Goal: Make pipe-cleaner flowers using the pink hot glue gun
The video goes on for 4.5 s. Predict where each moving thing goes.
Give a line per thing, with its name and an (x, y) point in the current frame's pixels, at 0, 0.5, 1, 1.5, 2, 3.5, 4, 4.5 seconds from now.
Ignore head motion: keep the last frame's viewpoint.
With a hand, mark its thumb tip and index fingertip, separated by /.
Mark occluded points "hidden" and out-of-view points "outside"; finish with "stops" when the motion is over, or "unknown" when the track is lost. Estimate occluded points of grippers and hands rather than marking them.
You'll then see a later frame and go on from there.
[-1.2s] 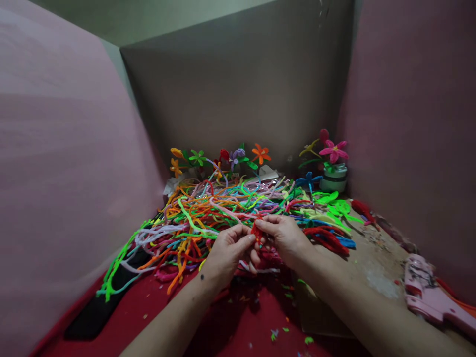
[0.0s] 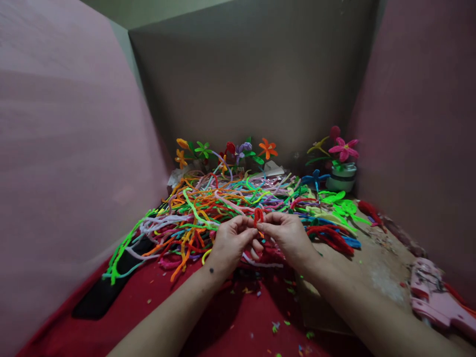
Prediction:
red pipe-cleaner petal: (258, 217) (259, 215) (263, 225) (260, 220) (261, 218) (248, 223) (250, 233) (248, 230)
left hand: (264, 229)/(259, 227) (262, 226)/(261, 226) (266, 231)/(262, 232) (262, 229)/(258, 233) (257, 228)/(258, 229) (255, 225)/(253, 229) (254, 232)/(249, 238) (256, 232)/(249, 238)
right hand: (257, 223)/(262, 229) (259, 219)/(264, 230) (263, 215)/(266, 221) (258, 219)/(260, 225) (262, 227)/(267, 229) (248, 238)/(248, 241) (252, 243)/(249, 242) (251, 240)/(252, 245)

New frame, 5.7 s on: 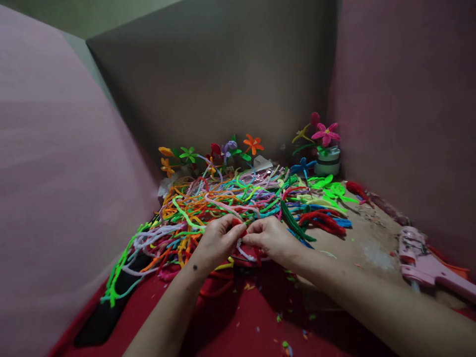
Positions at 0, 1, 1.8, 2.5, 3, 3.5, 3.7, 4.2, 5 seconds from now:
red pipe-cleaner petal: (243, 229) (245, 233) (241, 222) (248, 216) stops
right hand: (244, 239)/(248, 244) (248, 243)/(254, 244) (248, 236)/(251, 241) (251, 224)/(253, 226) (253, 227)/(253, 228) (252, 228)/(251, 229) (252, 229)/(250, 228) (253, 230)/(254, 229) (254, 223)/(251, 225)

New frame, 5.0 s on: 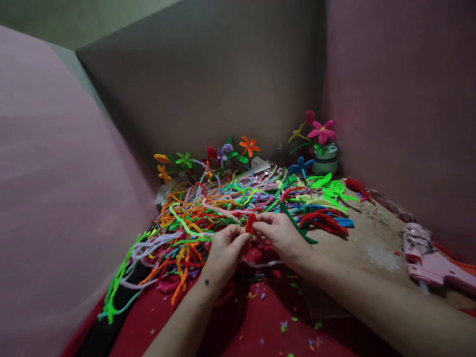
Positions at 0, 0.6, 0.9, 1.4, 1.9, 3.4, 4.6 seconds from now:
red pipe-cleaner petal: (250, 223) (254, 220) (255, 222) (254, 221) (240, 227) (241, 239) (245, 236)
left hand: (252, 234)/(247, 242) (255, 236)/(250, 244) (256, 240)/(251, 244) (249, 232)/(246, 236) (240, 223)/(237, 225) (241, 226)/(240, 235) (249, 233)/(246, 240)
right hand: (253, 228)/(250, 230) (246, 227)/(252, 231) (245, 228)/(250, 233) (246, 228)/(251, 234) (242, 242)/(245, 250) (244, 250)/(250, 254) (244, 244)/(253, 247)

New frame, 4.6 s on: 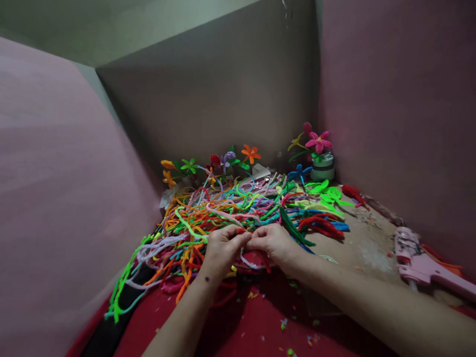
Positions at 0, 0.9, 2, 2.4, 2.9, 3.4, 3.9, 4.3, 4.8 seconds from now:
red pipe-cleaner petal: (248, 237) (260, 216) (261, 217) (264, 214) (260, 214) (266, 219) (263, 223) (263, 221) (265, 220)
red-handled scissors: (228, 288) (228, 288) (228, 288) (228, 288) (228, 288) (228, 288) (228, 288) (233, 283) (222, 255)
left hand: (251, 234)/(248, 241) (261, 235)/(256, 244) (264, 243)/(260, 241) (267, 240)/(259, 225) (257, 235)/(255, 245) (256, 235)/(255, 239) (243, 235)/(247, 243) (223, 284)/(230, 285) (210, 274)/(215, 271)
right hand: (246, 245)/(255, 247) (252, 221)/(256, 225) (255, 219)/(262, 225) (256, 215)/(262, 220) (255, 217)/(261, 223) (254, 226)/(260, 227) (252, 230)/(257, 229) (254, 230)/(257, 226) (254, 226)/(259, 222)

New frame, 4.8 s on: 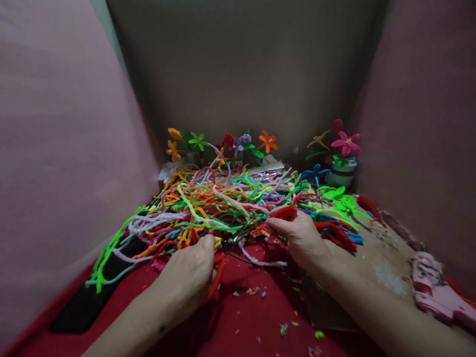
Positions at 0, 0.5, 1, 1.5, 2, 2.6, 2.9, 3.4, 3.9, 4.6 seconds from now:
red pipe-cleaner petal: (280, 215) (283, 213) (281, 213) (280, 213) (279, 216) (282, 213) (283, 210) (275, 214) (273, 213) (262, 225)
red-handled scissors: (228, 245) (240, 241) (239, 241) (239, 241) (238, 244) (241, 248) (231, 272) (237, 280) stops
left hand: (209, 261)/(214, 259) (222, 255)/(226, 255) (218, 250)/(223, 253) (218, 251)/(224, 254) (218, 256)/(226, 257) (221, 261)/(230, 261) (216, 274)/(219, 274) (260, 233)/(258, 244) (265, 222)/(265, 222) (268, 223)/(267, 229)
right hand: (268, 219)/(272, 217) (268, 218)/(272, 217) (270, 217)/(273, 219) (269, 217)/(273, 219) (267, 219)/(272, 221) (270, 214)/(274, 216) (273, 215)/(277, 214) (266, 222)/(266, 219) (262, 222)/(262, 229) (257, 243)/(255, 244)

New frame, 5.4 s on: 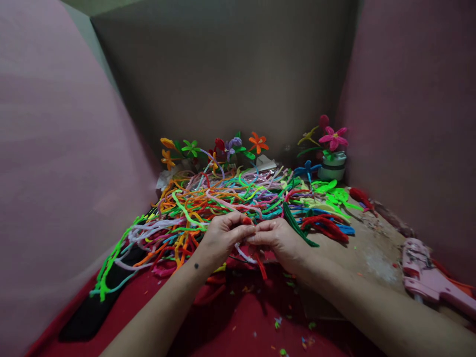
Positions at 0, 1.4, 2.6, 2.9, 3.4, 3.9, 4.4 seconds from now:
red pipe-cleaner petal: (248, 224) (256, 216) (258, 225) (259, 221) (259, 220) (260, 222) (256, 223)
left hand: (256, 228)/(251, 233) (256, 224)/(258, 229) (256, 235)/(251, 245) (257, 231)/(251, 243) (258, 232)/(252, 240) stops
right hand: (247, 240)/(249, 245) (255, 221)/(255, 227) (255, 221)/(254, 227) (258, 214)/(260, 223) (256, 218)/(254, 217) (251, 226)/(253, 228) (260, 209)/(257, 218)

